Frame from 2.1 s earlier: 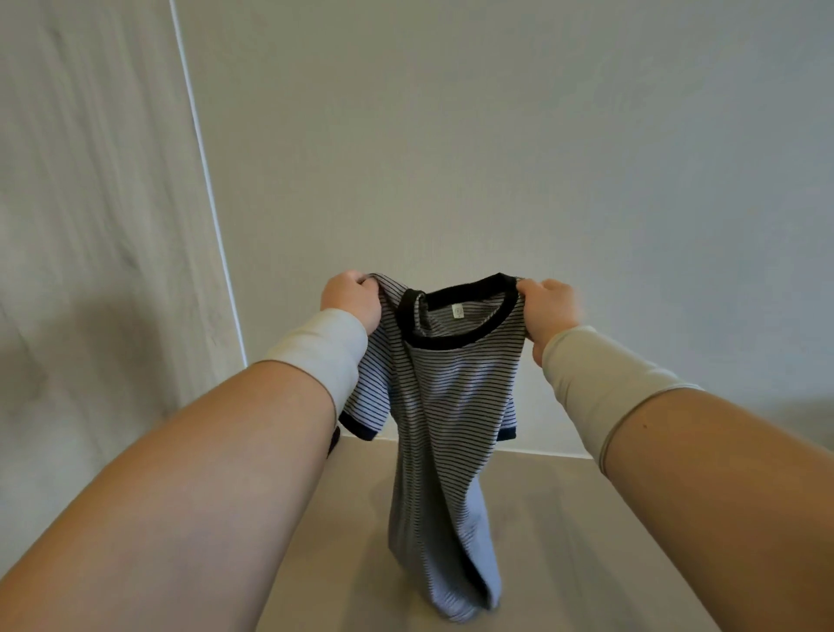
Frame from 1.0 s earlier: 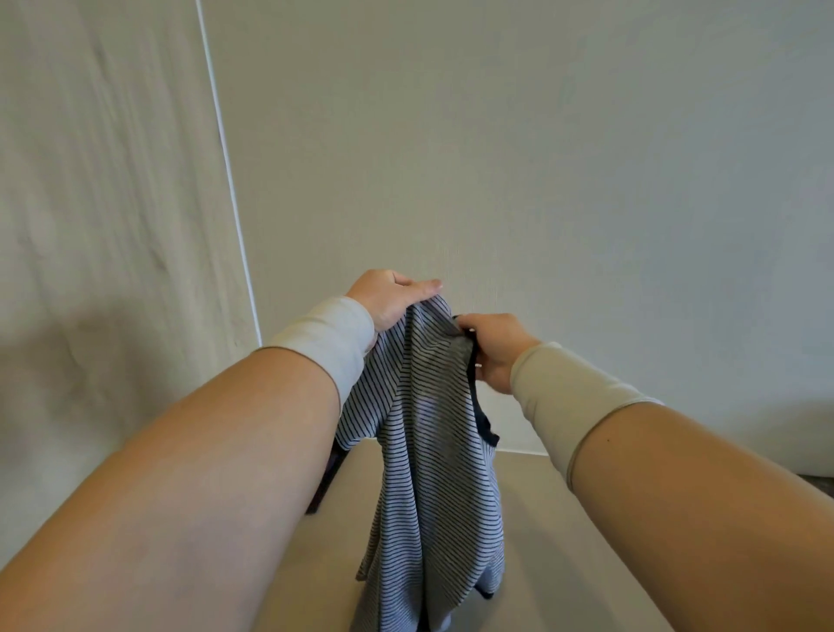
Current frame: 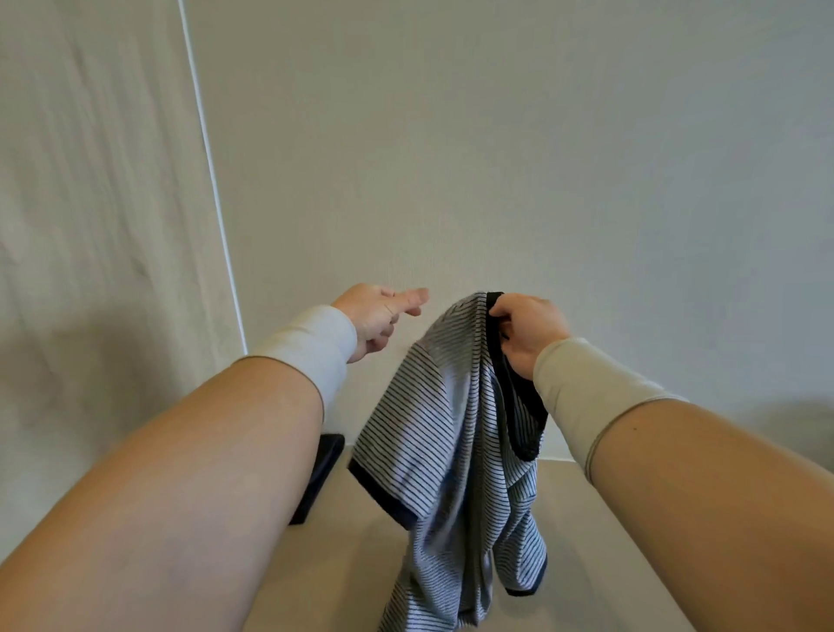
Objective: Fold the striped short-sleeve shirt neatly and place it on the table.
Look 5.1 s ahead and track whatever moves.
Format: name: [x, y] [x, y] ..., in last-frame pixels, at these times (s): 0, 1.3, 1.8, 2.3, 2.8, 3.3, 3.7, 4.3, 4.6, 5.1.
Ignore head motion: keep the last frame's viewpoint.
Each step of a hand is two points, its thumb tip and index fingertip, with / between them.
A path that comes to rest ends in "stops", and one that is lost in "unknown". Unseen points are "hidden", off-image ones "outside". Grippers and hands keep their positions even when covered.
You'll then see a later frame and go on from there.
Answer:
striped short-sleeve shirt: [459, 456] [424, 473] [429, 458] [431, 463] [414, 449] [448, 442] [460, 451] [460, 458] [482, 457] [465, 447]
left hand: [427, 293]/[419, 314] [418, 325]/[412, 330] [435, 291]/[425, 303] [458, 314]/[439, 312] [416, 288]/[403, 314] [446, 266]/[446, 306] [446, 286]/[436, 295] [433, 319]/[407, 323] [380, 311]/[378, 325] [515, 297]/[502, 297]
right hand: [490, 316]/[490, 310] [469, 331]/[466, 331] [446, 359]/[445, 353] [444, 297]/[445, 314] [447, 329]/[450, 329] [457, 276]/[452, 288] [487, 290]/[485, 295] [557, 283]/[561, 299] [587, 285]/[587, 299] [482, 274]/[477, 279]

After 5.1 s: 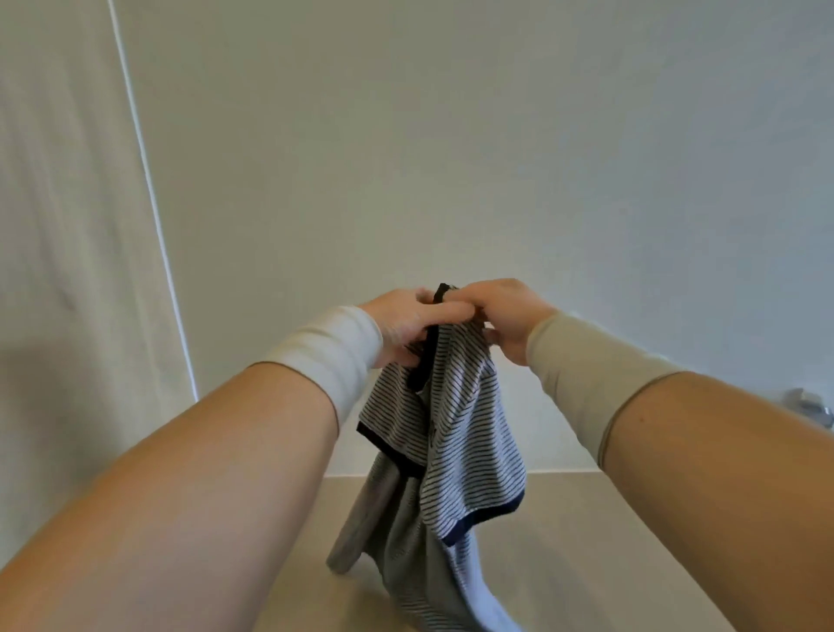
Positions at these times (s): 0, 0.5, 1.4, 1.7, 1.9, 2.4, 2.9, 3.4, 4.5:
striped short-sleeve shirt: [437, 476] [435, 495] [467, 462] [469, 481] [462, 501] [546, 476] [729, 416] [589, 560] [408, 627]
left hand: [479, 320]/[465, 319] [409, 298]/[427, 290] [445, 351]/[454, 347] [406, 313]/[408, 331] [394, 312]/[391, 329] [449, 307]/[436, 333] [528, 276]/[508, 303] [431, 500]/[418, 508] [349, 536]/[346, 526]
right hand: [444, 299]/[440, 304] [414, 323]/[398, 322] [453, 328]/[442, 335] [514, 316]/[507, 324] [533, 323]/[532, 331] [613, 322]/[608, 327] [689, 273]/[671, 284] [544, 417]/[526, 419] [399, 506]/[401, 489]

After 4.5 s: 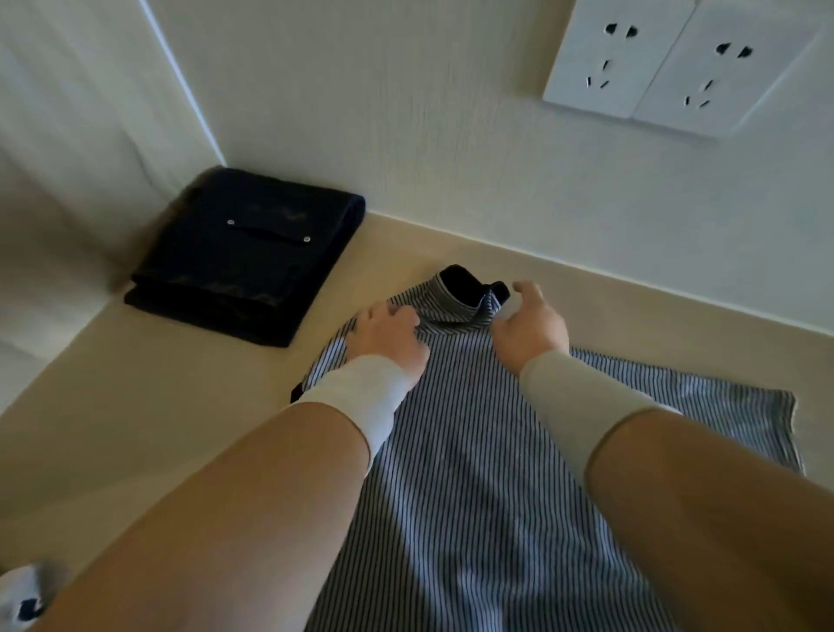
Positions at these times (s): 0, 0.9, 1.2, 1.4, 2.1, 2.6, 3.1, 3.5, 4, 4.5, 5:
striped short-sleeve shirt: [482, 482] [473, 455] [478, 456] [482, 464] [559, 504] [620, 510] [523, 462] [529, 498] [556, 533] [595, 522] [610, 569]
left hand: [417, 335]/[414, 313] [424, 341]/[402, 300] [431, 340]/[396, 293] [430, 341]/[393, 293] [600, 384]/[571, 338] [669, 388]/[631, 339] [682, 456]/[654, 415] outside outside [625, 601]/[630, 585] outside
right hand: [509, 316]/[518, 284] [456, 248]/[456, 262] [494, 261]/[508, 245] [519, 313]/[531, 283] [751, 402]/[764, 377] [790, 372]/[783, 371] outside outside outside outside outside

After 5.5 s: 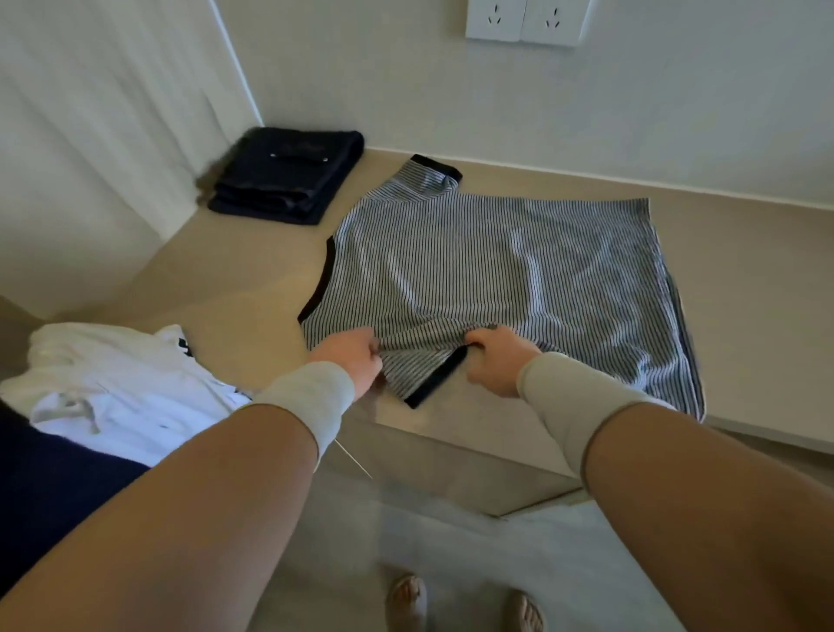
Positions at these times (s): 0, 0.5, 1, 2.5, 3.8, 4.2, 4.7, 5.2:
striped short-sleeve shirt: [495, 280] [489, 273] [479, 286] [480, 307] stops
left hand: [370, 349]/[370, 349] [406, 361]/[396, 345] [383, 355]/[364, 377] [393, 247]/[389, 228] [544, 231]/[529, 204] [545, 227]/[525, 202] [566, 259]/[542, 229] [602, 280]/[582, 247]
right hand: [471, 364]/[464, 333] [453, 354]/[456, 317] [419, 390]/[437, 405] [433, 247]/[450, 228] [581, 218]/[605, 206] [596, 221]/[618, 204] [620, 252]/[635, 231] [650, 288]/[668, 265]

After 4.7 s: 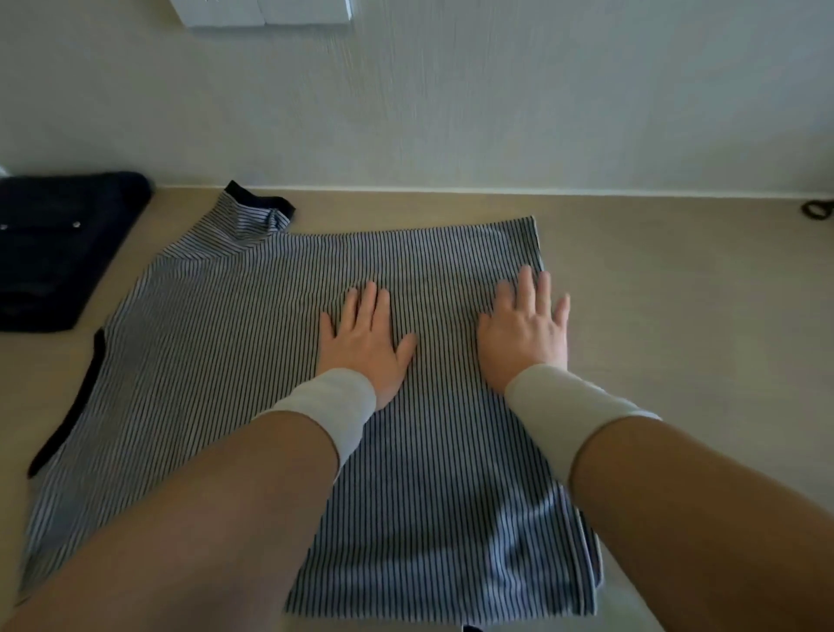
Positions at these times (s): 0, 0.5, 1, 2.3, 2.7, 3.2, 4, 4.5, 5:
striped short-sleeve shirt: [293, 384] [293, 384] [293, 384] [293, 384] [320, 395] [329, 373] [358, 368] [333, 354] [327, 362]
left hand: [409, 330]/[379, 286] [446, 370]/[423, 317] [469, 500]/[447, 425] [465, 492]/[454, 430] outside/[460, 585] [321, 538]/[322, 534] outside/[162, 587] [50, 477]/[40, 492] [78, 465]/[41, 486]
right hand: [478, 312]/[498, 274] [513, 370]/[538, 326] [616, 512]/[604, 470] [512, 604]/[536, 557] [562, 586]/[548, 557] [588, 533]/[595, 551] [253, 612]/[248, 569] [162, 466]/[183, 466] [222, 484]/[243, 439]

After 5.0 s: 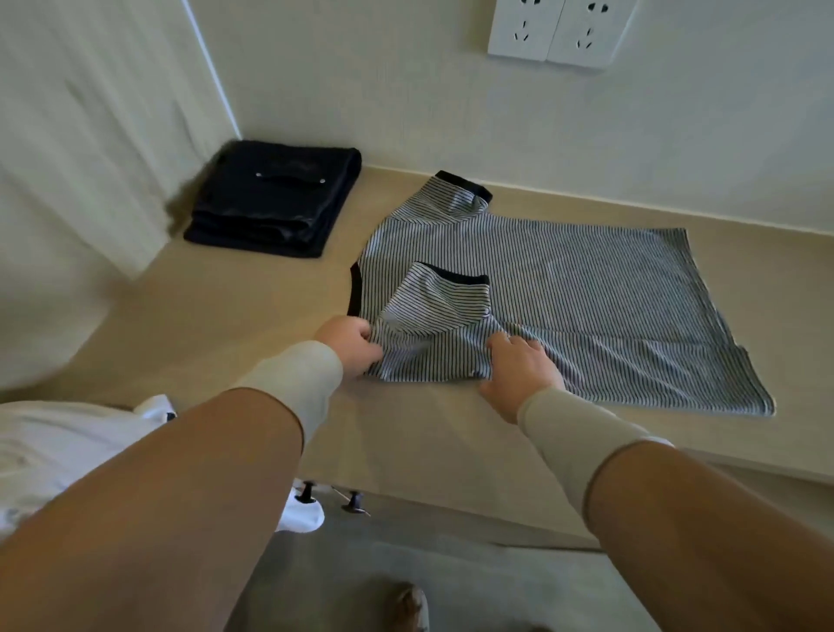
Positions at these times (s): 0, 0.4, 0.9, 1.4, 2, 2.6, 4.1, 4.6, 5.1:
striped short-sleeve shirt: [534, 306] [528, 309] [524, 319] [524, 312] [524, 312] [524, 312] [524, 312] [542, 304] [574, 313]
left hand: [373, 347]/[362, 353] [348, 374]/[346, 357] [420, 408]/[432, 369] [470, 371]/[472, 352] [631, 391]/[606, 339] [635, 397]/[605, 341] [532, 243]/[545, 217] [525, 226]/[521, 222] [554, 282]/[564, 279]
right hand: [484, 375]/[492, 347] [465, 393]/[468, 367] [472, 390]/[461, 383] [566, 396]/[574, 362] [708, 370]/[698, 349] [652, 384]/[651, 343] [637, 263]/[626, 242] [660, 242]/[649, 235] [714, 288]/[702, 282]

